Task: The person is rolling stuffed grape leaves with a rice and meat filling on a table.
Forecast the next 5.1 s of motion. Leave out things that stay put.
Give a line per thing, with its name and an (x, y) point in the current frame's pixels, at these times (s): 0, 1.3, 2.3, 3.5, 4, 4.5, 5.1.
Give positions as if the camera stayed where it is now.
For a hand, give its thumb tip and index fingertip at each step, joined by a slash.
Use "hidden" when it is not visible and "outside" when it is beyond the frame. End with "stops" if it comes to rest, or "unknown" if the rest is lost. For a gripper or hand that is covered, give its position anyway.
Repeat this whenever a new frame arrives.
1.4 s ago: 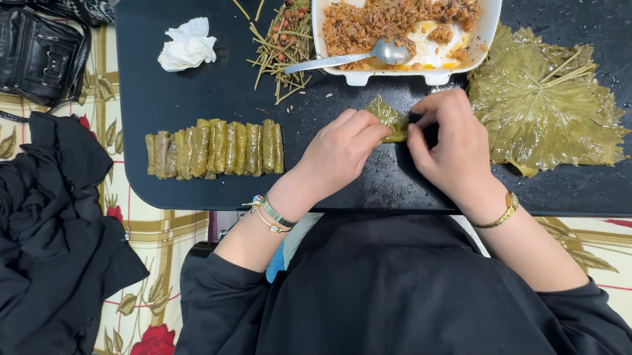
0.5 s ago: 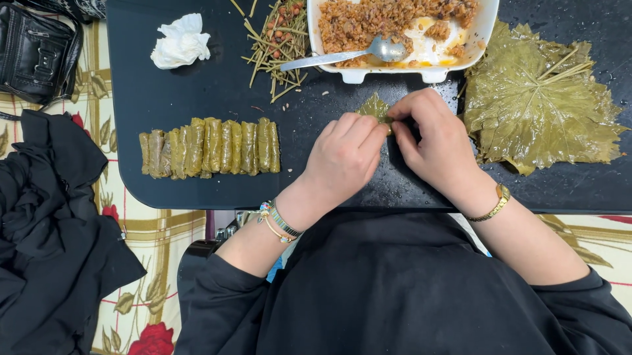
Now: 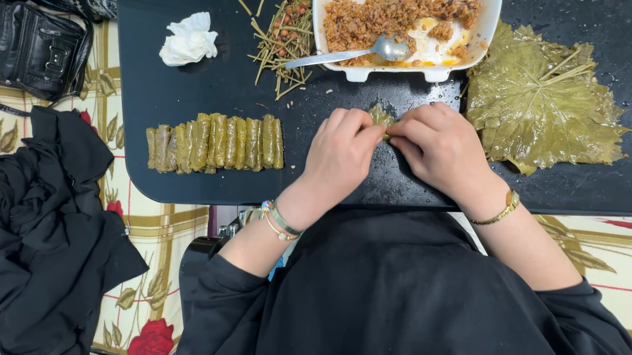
rolled stuffed grape leaf: (383, 126) (386, 111) (270, 147) (279, 146) stops
small lobed grape leaf: (538, 92) (538, 92) hidden (583, 104) (606, 114) (622, 96) (615, 110)
left hand: (378, 139)/(383, 129) (375, 121)/(377, 107) (254, 170)/(246, 171) (550, 96)/(543, 85) (572, 105)/(575, 92) (565, 109)/(572, 99) (576, 125)/(582, 105)
right hand: (394, 142)/(394, 132) (411, 126)/(395, 105) (290, 179)/(274, 162) (589, 96)/(600, 100) (583, 96)/(589, 91) (620, 94)/(625, 88) (589, 111)/(598, 103)

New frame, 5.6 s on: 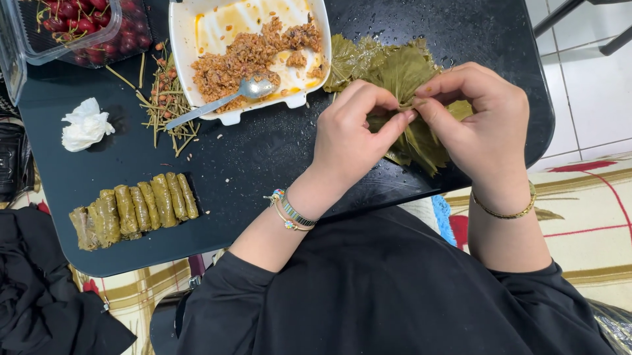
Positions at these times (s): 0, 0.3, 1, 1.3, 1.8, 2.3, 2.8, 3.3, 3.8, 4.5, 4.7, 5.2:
small lobed grape leaf: (409, 104) (414, 109) (349, 106) (382, 130) (386, 124) (362, 144) (367, 156) (333, 162) (306, 168) (287, 160) (282, 156) (285, 147)
large grape leaf: hidden hidden (409, 103) (405, 87) (416, 88) (412, 103) stops
left hand: (408, 114)/(392, 104) (400, 112)/(405, 97) (320, 89)/(314, 79) (375, 118)/(371, 111) (359, 116)/(353, 110) (345, 118)/(340, 114) (363, 145)/(359, 137) (330, 173)/(324, 166) (190, 156)/(184, 138) (263, 163)/(253, 138) (242, 153)/(241, 142) (237, 149)/(244, 143)
right hand: (426, 100)/(428, 95) (438, 93)/(441, 91) (461, 81)/(466, 63) (392, 122)/(401, 105) (412, 107)/(422, 104) (418, 129)/(448, 69) (376, 135)/(370, 131) (350, 152)/(347, 153) (317, 160)/(288, 129) (309, 147)/(299, 127) (310, 158)/(308, 138) (319, 128)/(302, 110)

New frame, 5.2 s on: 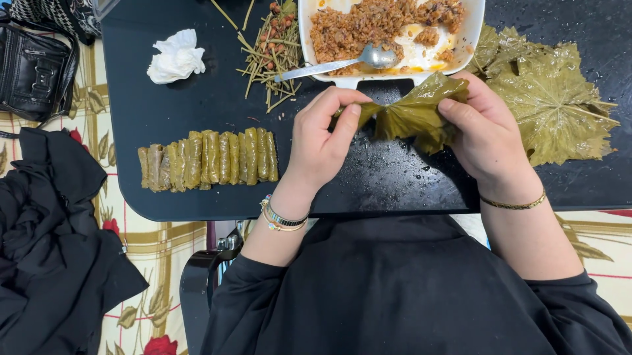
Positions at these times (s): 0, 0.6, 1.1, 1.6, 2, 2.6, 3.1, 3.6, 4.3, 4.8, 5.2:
small lobed grape leaf: (405, 116) (391, 108) (371, 129) (362, 143) (366, 144) (368, 135) (385, 133) (380, 128) (369, 126) (365, 123) (366, 122)
left hand: (356, 106)/(363, 101) (332, 121)/(350, 105) (355, 176)/(354, 163) (343, 123)/(339, 107) (351, 122)/(343, 95) (345, 112)/(341, 103) (363, 124)/(380, 97) (363, 157)/(370, 141) (365, 180)/(365, 164) (362, 173)/(361, 167) (381, 182)/(380, 172)
right hand: (445, 103)/(431, 80) (441, 95)/(442, 95) (402, 172)/(406, 158) (366, 121)/(375, 115) (364, 125)/(373, 100) (373, 107)/(387, 99) (409, 159)/(409, 125) (429, 159)/(430, 140) (400, 192)/(396, 175) (398, 160)/(405, 154) (401, 151)/(407, 146)

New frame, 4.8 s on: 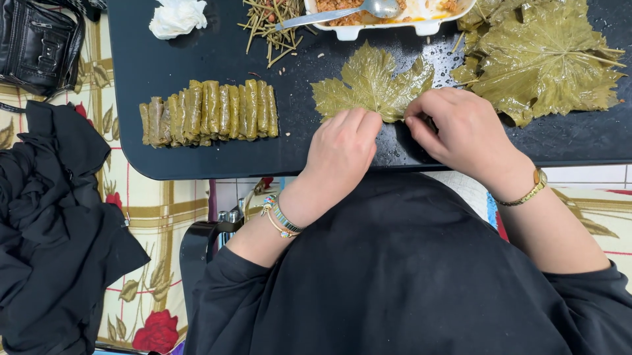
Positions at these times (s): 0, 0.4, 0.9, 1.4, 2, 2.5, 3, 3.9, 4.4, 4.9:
metal spoon: (357, 11) (357, 11) (357, 11) (357, 11) (357, 11) (357, 11) (371, 4) outside outside outside
left hand: (371, 138)/(371, 129) (391, 144)/(391, 132) (397, 113)/(395, 110) (403, 118)/(399, 115) (394, 146)/(398, 141) (390, 134)/(398, 123) (344, 14)/(345, 14) (389, 24)/(395, 11) (367, 37)/(372, 14) (385, 12)/(392, 13)
right hand: (410, 122)/(417, 116) (412, 114)/(418, 110) (417, 119)/(417, 111) (415, 126)/(417, 112) (435, 126)/(428, 126) (446, 103)/(436, 105) (444, 39)/(441, 26) (441, 38)/(434, 23) (451, 27)/(454, 24) (464, 29)/(482, 10)

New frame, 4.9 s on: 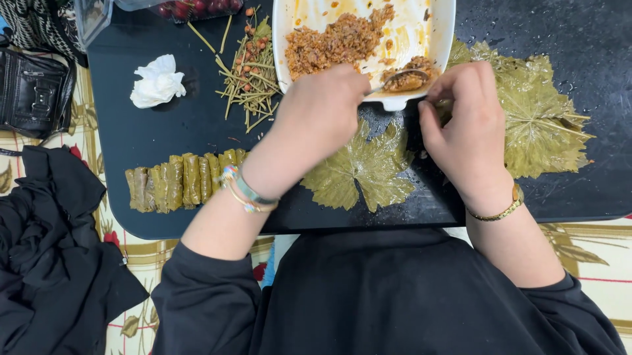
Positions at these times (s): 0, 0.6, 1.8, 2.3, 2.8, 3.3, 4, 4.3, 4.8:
metal spoon: (387, 84) (396, 82) (306, 165) (319, 101) stops
portion of rice filling: (413, 77) (420, 78) (339, 174) (346, 174) (344, 174) (348, 176) (355, 172) (344, 175) (333, 172)
left hand: (351, 95)/(359, 94) (363, 108)/(366, 103) (288, 161)/(290, 163) (325, 165)/(327, 142) (341, 181)/(339, 167) (343, 181)/(341, 172) (354, 186)/(348, 177) (335, 184)/(333, 167) (323, 175)/(323, 167)
right hand: (429, 109)/(443, 97) (439, 101)/(454, 89) (358, 185)/(344, 174) (359, 187)/(353, 160) (355, 179)/(355, 169) (358, 183)/(363, 171) (362, 177)/(363, 167) (356, 185)/(353, 166) (345, 182)/(342, 172)

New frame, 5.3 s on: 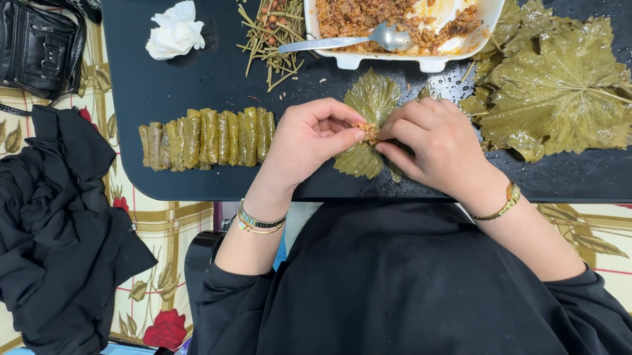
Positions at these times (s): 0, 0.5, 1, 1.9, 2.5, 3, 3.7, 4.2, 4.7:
portion of rice filling: (369, 134) (368, 138) (369, 140) (372, 142) (376, 144) (376, 145) (368, 145) (372, 143) (380, 146)
left hand: (359, 134)/(362, 123) (360, 138)/(362, 130) (359, 119)/(362, 108) (361, 44)/(365, 47) (365, 101)/(371, 91) (368, 123)/(370, 118) (362, 153)/(362, 139) (376, 154)/(372, 133) (366, 153)/(366, 143)
right hand: (379, 148)/(387, 138) (383, 148)/(374, 135) (381, 148)/(381, 132) (391, 144)/(392, 131) (398, 143)/(397, 130) (396, 144)/(396, 130) (376, 153)/(378, 139) (385, 148)/(391, 142) (390, 160)/(393, 140)

